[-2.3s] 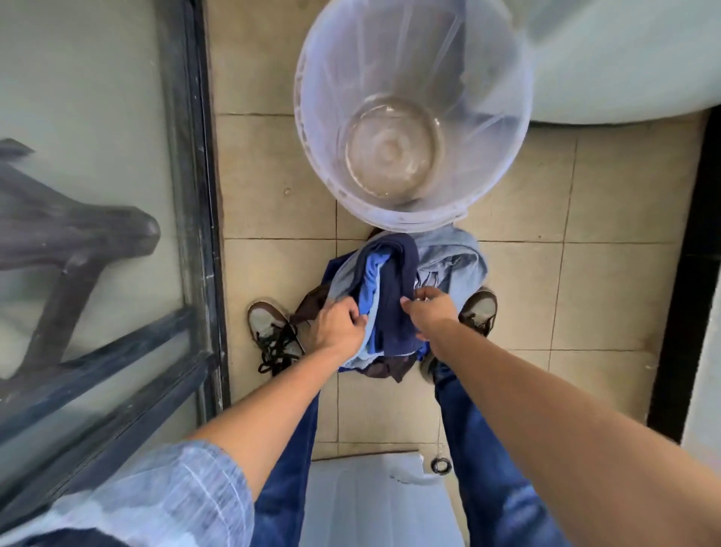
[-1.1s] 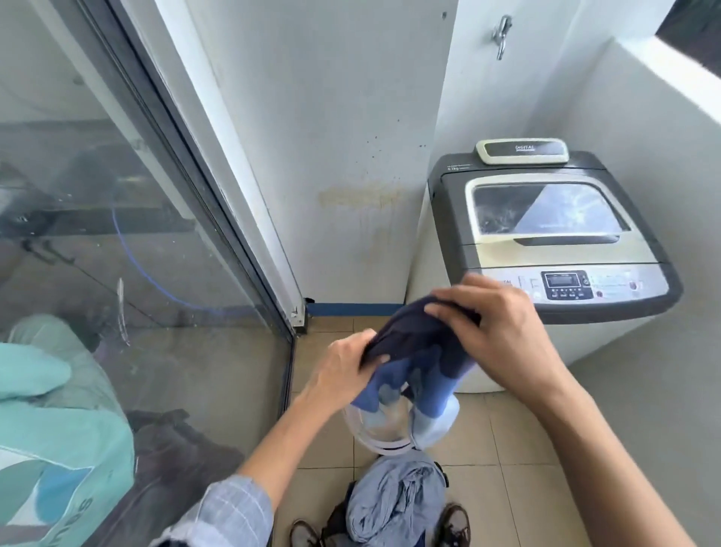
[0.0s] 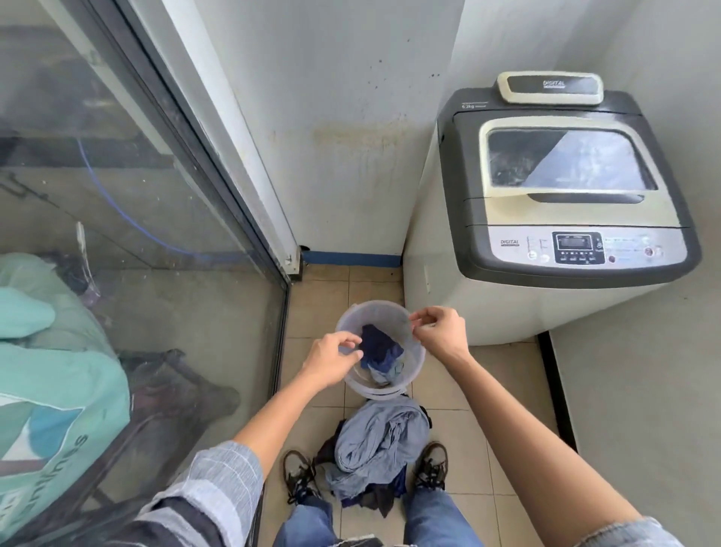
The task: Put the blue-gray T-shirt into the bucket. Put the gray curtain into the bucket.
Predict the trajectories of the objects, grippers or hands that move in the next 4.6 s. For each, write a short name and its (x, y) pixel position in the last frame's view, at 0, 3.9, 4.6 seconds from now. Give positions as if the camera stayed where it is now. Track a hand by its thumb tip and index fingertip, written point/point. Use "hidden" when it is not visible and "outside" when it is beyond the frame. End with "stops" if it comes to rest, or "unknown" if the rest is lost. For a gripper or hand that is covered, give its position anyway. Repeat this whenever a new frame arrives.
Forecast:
gray curtain: (379, 442) (406, 393) (378, 399)
left hand: (362, 354)/(362, 344) (375, 396)/(403, 397) (404, 293)/(411, 303)
right hand: (424, 332)/(410, 327) (387, 260)/(391, 243) (369, 385)/(388, 350)

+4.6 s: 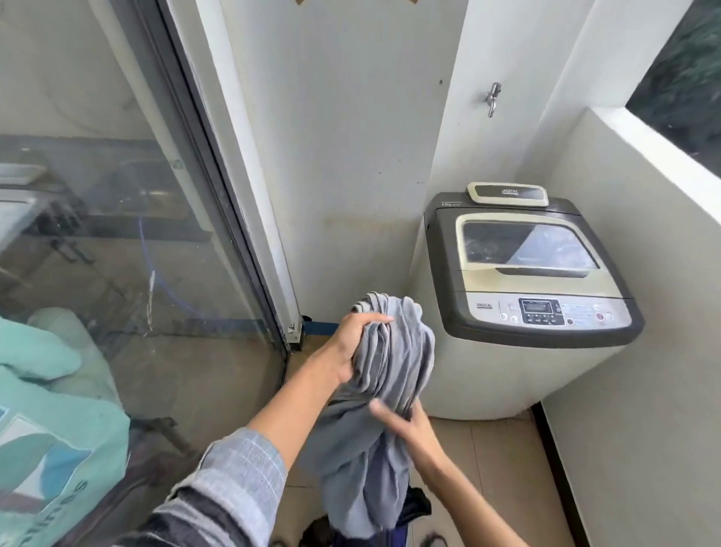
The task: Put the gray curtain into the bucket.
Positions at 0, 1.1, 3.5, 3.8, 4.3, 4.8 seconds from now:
gray curtain: (375, 406) (393, 410) (373, 414) (373, 408) (368, 407) (371, 419)
left hand: (396, 326)/(401, 334) (396, 415)/(393, 423) (371, 495)/(368, 476) (373, 444)/(366, 423) (380, 432)/(359, 409) (366, 456)/(376, 450)
right hand: (368, 405)/(384, 382) (388, 324)/(389, 323) (383, 458)/(402, 452) (385, 459)/(395, 468) (376, 388)/(371, 389) (390, 430)/(391, 429)

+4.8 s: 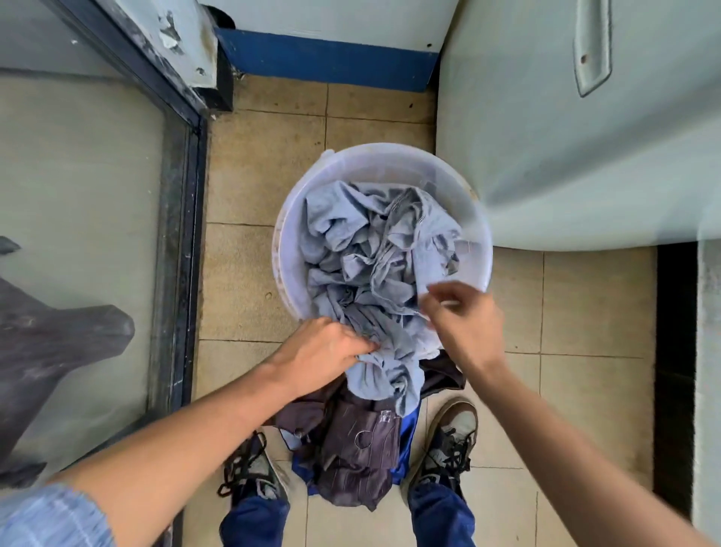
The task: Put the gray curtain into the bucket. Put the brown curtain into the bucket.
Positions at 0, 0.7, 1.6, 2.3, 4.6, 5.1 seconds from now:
gray curtain: (377, 276) (372, 250) (370, 259) (375, 285) hidden hidden
brown satin curtain: (355, 442) (355, 442) (359, 426) (364, 432) hidden hidden
left hand: (361, 350)/(384, 337) (359, 322)/(361, 273) (353, 420)/(342, 408) (352, 462)/(346, 465) unknown
right hand: (423, 300)/(425, 296) (371, 294)/(391, 215) (343, 328)/(362, 281) (422, 409)/(417, 378) unknown

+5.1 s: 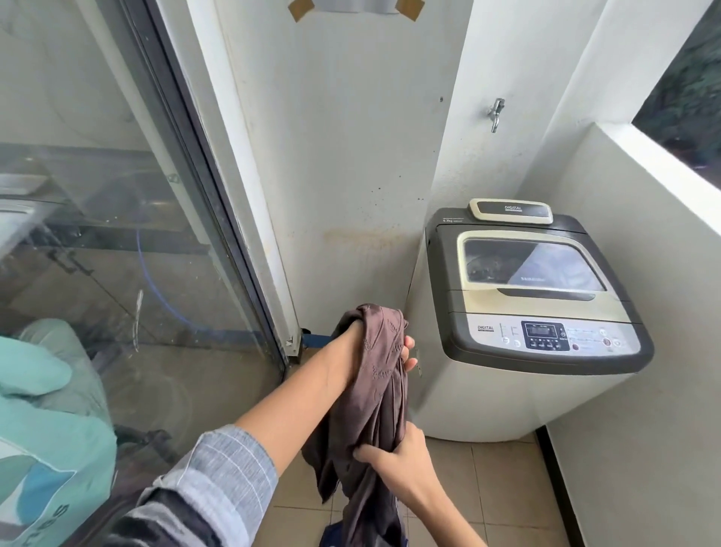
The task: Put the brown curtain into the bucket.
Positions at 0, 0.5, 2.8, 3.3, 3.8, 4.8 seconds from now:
brown satin curtain: (366, 412) (381, 436) (402, 439) (363, 431) (394, 441) (371, 415)
left hand: (402, 329)/(400, 334) (368, 445)/(386, 458) unknown
right hand: (358, 457)/(370, 445) (405, 363)/(381, 347) (441, 451)/(403, 449) (418, 291)/(364, 322) (433, 469)/(392, 456) (374, 372)/(383, 359)

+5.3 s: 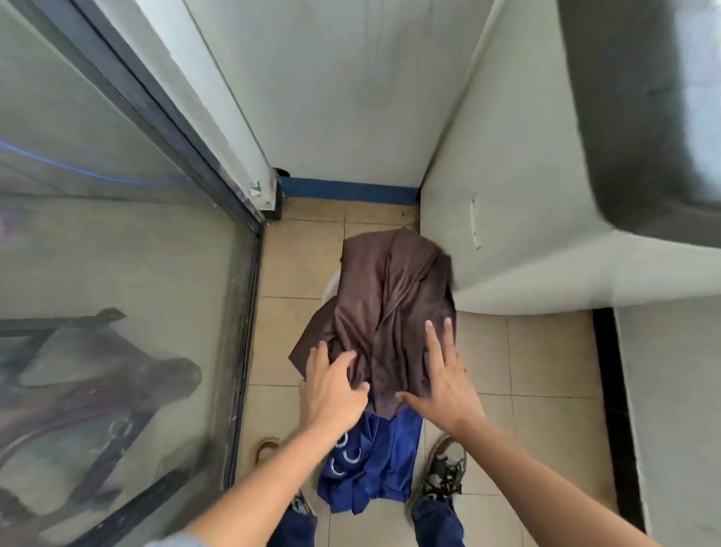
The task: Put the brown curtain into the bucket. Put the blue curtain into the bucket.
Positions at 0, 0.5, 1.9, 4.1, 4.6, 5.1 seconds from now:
brown satin curtain: (385, 316) (380, 315) (373, 328) (389, 330) hidden hidden
left hand: (366, 379)/(352, 343) (353, 349)/(359, 317) (371, 360)/(361, 364) unknown
right hand: (397, 397)/(430, 324) (383, 369)/(371, 311) (375, 349)/(375, 291) unknown

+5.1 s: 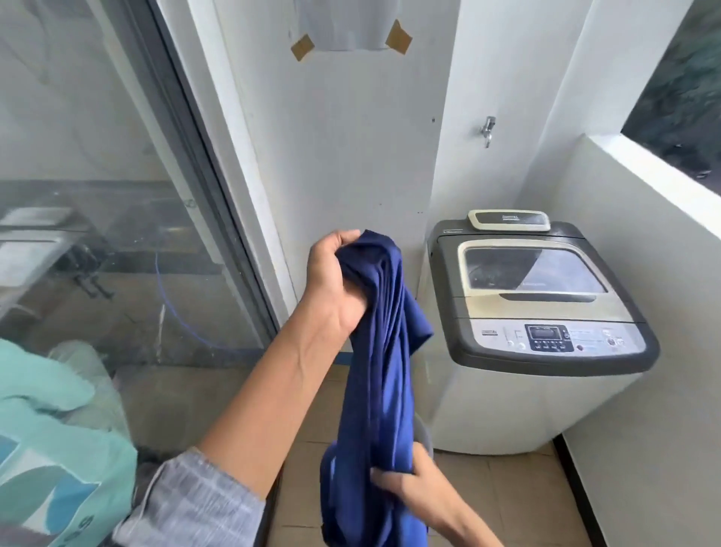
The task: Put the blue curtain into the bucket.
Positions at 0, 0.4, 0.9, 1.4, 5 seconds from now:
blue satin curtain: (377, 389) (392, 438) (401, 420) (399, 392) (371, 451)
left hand: (364, 235)/(373, 239) (380, 417)/(388, 418) (421, 423)/(413, 417) (383, 372)/(363, 337) (349, 456)/(356, 468)
right hand: (370, 475)/(362, 447) (415, 330)/(395, 325) (379, 294)/(379, 297) (417, 328)/(410, 307) (390, 341)/(385, 352)

